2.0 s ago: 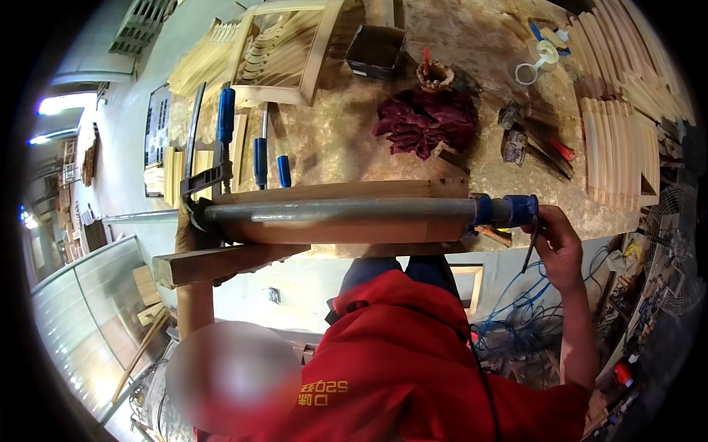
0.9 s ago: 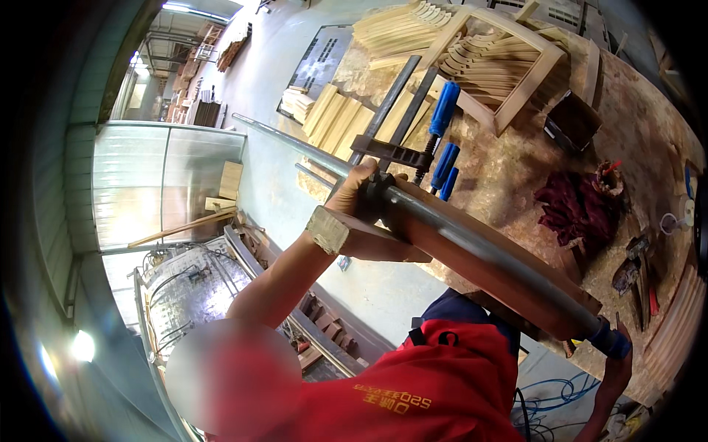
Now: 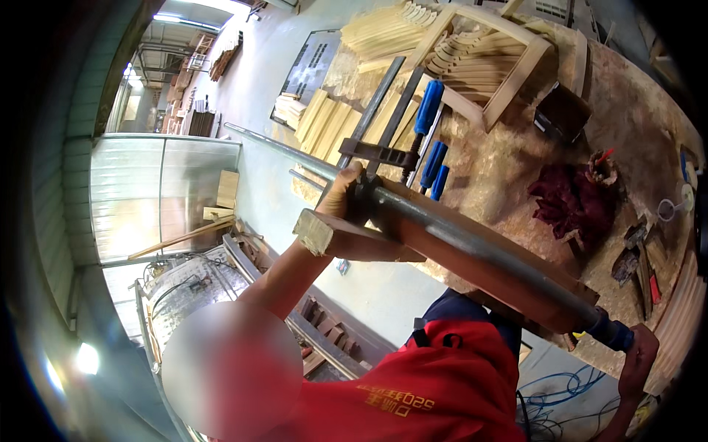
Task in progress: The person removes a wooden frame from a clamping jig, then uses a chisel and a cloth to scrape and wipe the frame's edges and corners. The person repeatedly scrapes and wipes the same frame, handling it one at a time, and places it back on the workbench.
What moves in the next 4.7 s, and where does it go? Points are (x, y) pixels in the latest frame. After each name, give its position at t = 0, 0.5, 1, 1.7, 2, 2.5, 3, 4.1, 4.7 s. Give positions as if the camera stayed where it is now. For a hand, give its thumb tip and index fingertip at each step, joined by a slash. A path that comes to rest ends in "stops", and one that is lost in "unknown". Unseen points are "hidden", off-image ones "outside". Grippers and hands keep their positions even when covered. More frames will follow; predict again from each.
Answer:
wooden frame assembly with blue pipe and bar clamps: (470, 250) (463, 247) (477, 259) (499, 269) (494, 273) (486, 257) (489, 256) (507, 242) (479, 246)
left hand: (355, 163)/(385, 171) (359, 161)/(384, 177) (354, 170)/(376, 180) (347, 156)/(369, 166) (338, 151)/(351, 163) (355, 140)/(369, 150) (389, 130)/(414, 137) (320, 171)/(318, 152) (397, 169)/(376, 171)
right hand: (633, 344)/(633, 333) (621, 355)/(631, 331) (634, 382)/(630, 367) (604, 339)/(636, 308) (608, 333)/(620, 319) (612, 313)/(619, 304) (635, 325)/(616, 343) (646, 345)/(630, 362) (627, 346)/(622, 366)

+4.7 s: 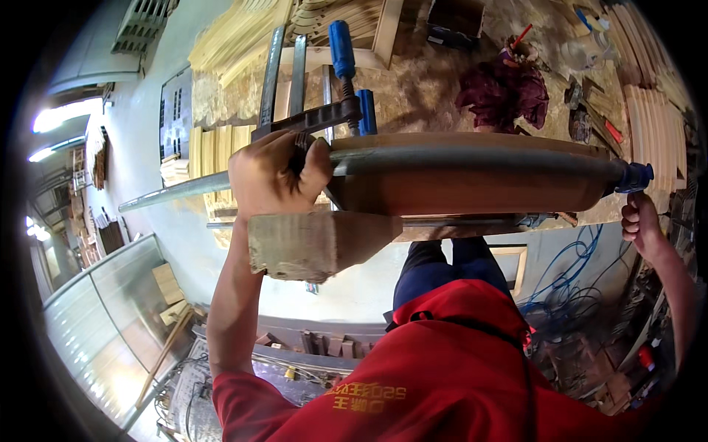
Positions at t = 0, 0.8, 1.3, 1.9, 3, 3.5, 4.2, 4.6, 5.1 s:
wooden frame assembly with blue pipe and bar clamps: (459, 179) (465, 180) (512, 187) (498, 187) (499, 174) (494, 172) (490, 179) (473, 170) (462, 173)
left hand: (324, 144)/(298, 163) (305, 135)/(289, 151) (258, 138)/(254, 151) (276, 127)/(260, 155) (238, 144)/(231, 154) (230, 163)/(237, 145) (301, 130)/(293, 141) (291, 134)/(281, 115) (279, 164)/(292, 143)
right hand: (634, 187)/(641, 205) (626, 200)/(631, 185) (636, 198)/(630, 194) (637, 193)/(631, 198) (646, 239)/(631, 186) (640, 237)/(623, 202) (654, 188)/(632, 181) (602, 183)/(582, 158) (604, 176)/(590, 155)

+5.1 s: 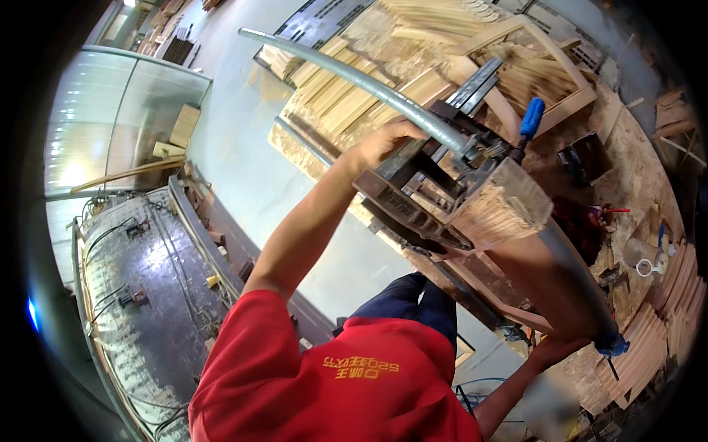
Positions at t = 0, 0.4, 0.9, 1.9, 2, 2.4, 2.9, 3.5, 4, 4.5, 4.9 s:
wooden frame assembly with blue pipe and bar clamps: (520, 260) (538, 278) (509, 266) (510, 256) (478, 247) (279, 236) (146, 182) (150, 124) (168, 97) (181, 87) (193, 84)
left hand: (418, 134)/(437, 130) (429, 155)/(437, 149) (428, 157)/(428, 163) (353, 84)/(355, 108) (310, 102)/(310, 133) (182, 164)/(183, 185) (142, 157)/(143, 168) (135, 162)/(136, 165) (141, 140)/(142, 142) (155, 125)/(155, 126) (171, 120)/(171, 120)
right hand: (590, 341)/(590, 322) (586, 344)/(586, 327) (551, 340)/(566, 340) (590, 301)/(607, 305) (592, 276)/(613, 278) (513, 280)/(583, 259) (123, 275)/(200, 241) (162, 63)/(185, 47) (197, 58)/(202, 53) (209, 52)/(208, 54) (215, 57)/(215, 60)

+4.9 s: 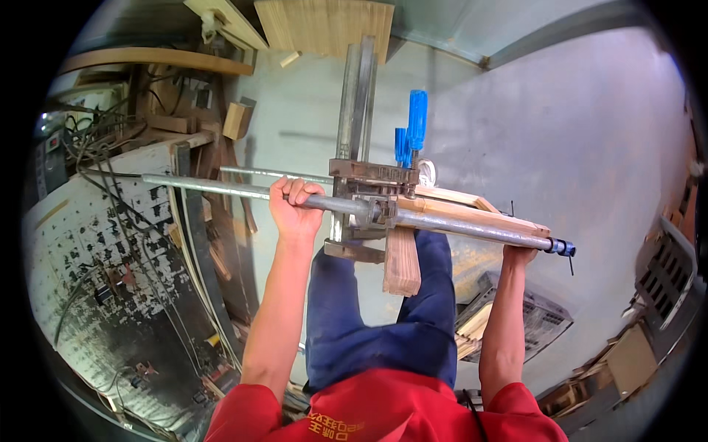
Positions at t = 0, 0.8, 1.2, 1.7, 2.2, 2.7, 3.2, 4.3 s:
wooden frame assembly with blue pipe and bar clamps: (459, 219) (469, 170) (470, 161) (469, 149) (473, 144) (469, 138) stops
left hand: (284, 181)/(284, 200) (331, 128)/(329, 144) (350, 105)/(348, 118) (349, 89)/(347, 99) (347, 93)/(354, 96) (327, 205)/(328, 202) (303, 254)/(300, 246) outside
right hand: (540, 235)/(533, 226) (544, 194)/(537, 188) (546, 191)/(539, 183) (542, 177)/(536, 168) (532, 186)/(525, 184) (410, 299)/(404, 300) (331, 362)/(328, 360) (270, 374)/(268, 370)

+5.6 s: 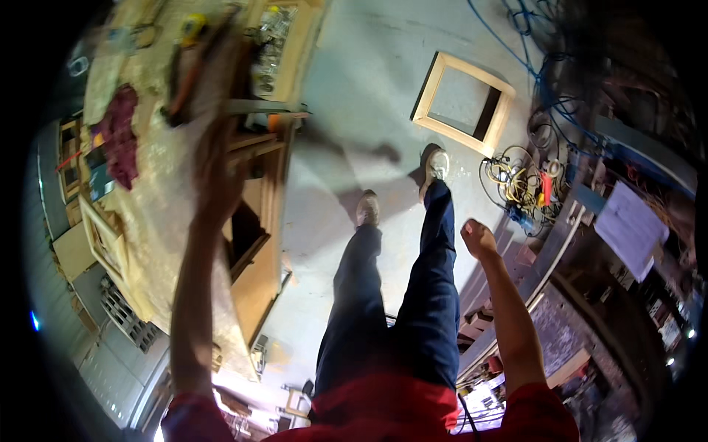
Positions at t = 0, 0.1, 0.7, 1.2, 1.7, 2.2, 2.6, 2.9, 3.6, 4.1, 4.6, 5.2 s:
bare square wooden frame: (462, 103) (462, 103) (463, 103) (399, 133) (184, 296) (209, 259) (214, 227) (223, 209) (202, 214) (196, 220) (208, 215) (165, 267)
left hand: (238, 158)/(229, 123) (236, 154)/(233, 120) (239, 170)/(232, 149) (399, 251)/(384, 231) (205, 368)/(212, 350) (234, 342)/(238, 327) (237, 309)/(237, 292) (247, 288)/(265, 278) (226, 287)/(251, 279) (227, 296)/(242, 293) (221, 248)/(238, 246) (226, 310)/(227, 311)
right hand: (463, 229)/(467, 230) (462, 207)/(466, 205) (461, 146)/(466, 134) (443, 274)/(435, 229) (340, 155)/(327, 124) (223, 46)/(202, 43) (147, 87)/(140, 85) (165, 14)/(167, 12) outside (162, 1)/outside (155, 179)/(133, 169) (109, 186)/(116, 165)

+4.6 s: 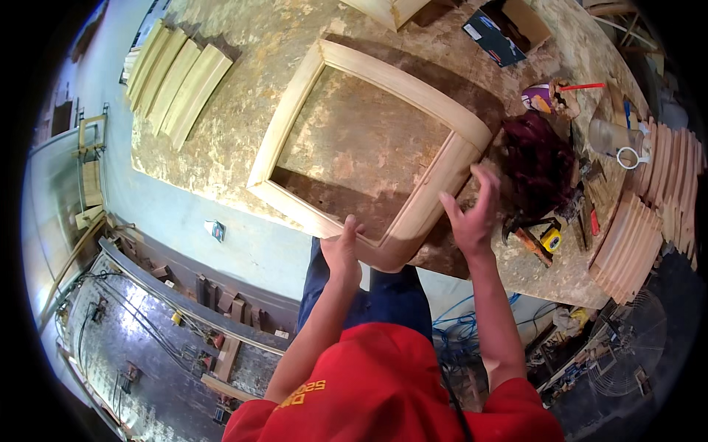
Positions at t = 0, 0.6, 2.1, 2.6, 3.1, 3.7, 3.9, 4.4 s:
bare square wooden frame: (367, 152) (363, 215) (647, 389) (642, 338) (642, 270) stops
left hand: (351, 218)/(343, 216) (320, 285)/(316, 282) (611, 421)/(631, 400) (615, 355)/(629, 350) (639, 261)/(635, 253) (637, 264)/(631, 259) stops
right hand: (453, 190)/(481, 167) (494, 249)/(503, 223) (603, 353)/(611, 337) (627, 355)/(629, 350) (628, 294)/(626, 287) (623, 289)/(626, 287) (615, 288)/(621, 285) (615, 290)/(620, 285)

